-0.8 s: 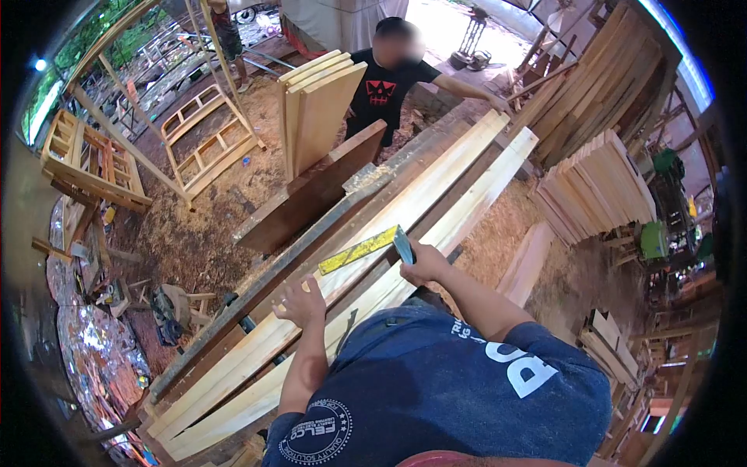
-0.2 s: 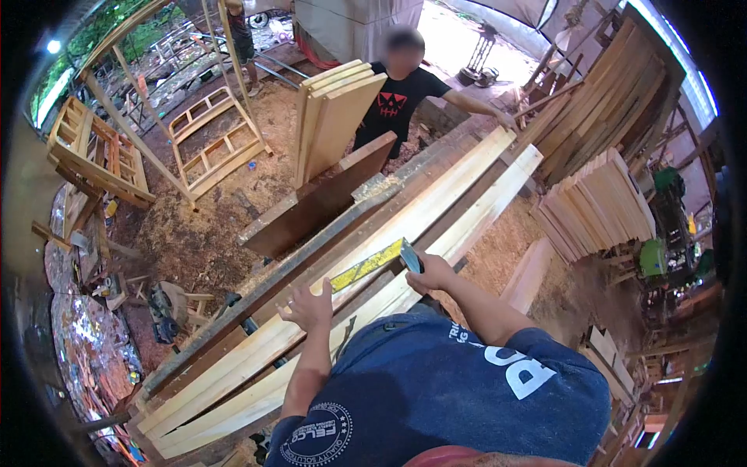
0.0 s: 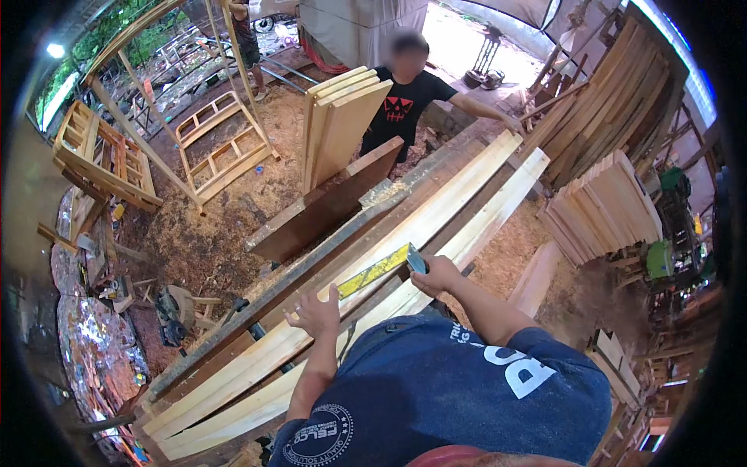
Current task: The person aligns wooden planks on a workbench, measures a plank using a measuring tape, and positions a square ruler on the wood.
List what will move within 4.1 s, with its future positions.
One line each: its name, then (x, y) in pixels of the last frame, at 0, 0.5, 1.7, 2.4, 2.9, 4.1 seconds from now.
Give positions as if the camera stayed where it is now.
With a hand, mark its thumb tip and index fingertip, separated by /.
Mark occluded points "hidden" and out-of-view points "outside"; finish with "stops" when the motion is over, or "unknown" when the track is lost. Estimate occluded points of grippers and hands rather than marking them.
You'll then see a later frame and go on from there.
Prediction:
try square with yellow blade and blue-gray handle: (385, 265) (385, 264) (385, 263) (385, 264) (385, 265) (412, 304)
left hand: (331, 288)/(313, 291) (320, 294)/(309, 294) (302, 299)/(296, 307) (302, 298)/(296, 308) (302, 298)/(296, 308) (395, 331)/(394, 324)
right hand: (413, 276)/(421, 262) (414, 275)/(425, 267) (414, 274)/(426, 267) (414, 274)/(426, 268) (414, 274)/(426, 267) (443, 319)/(436, 322)

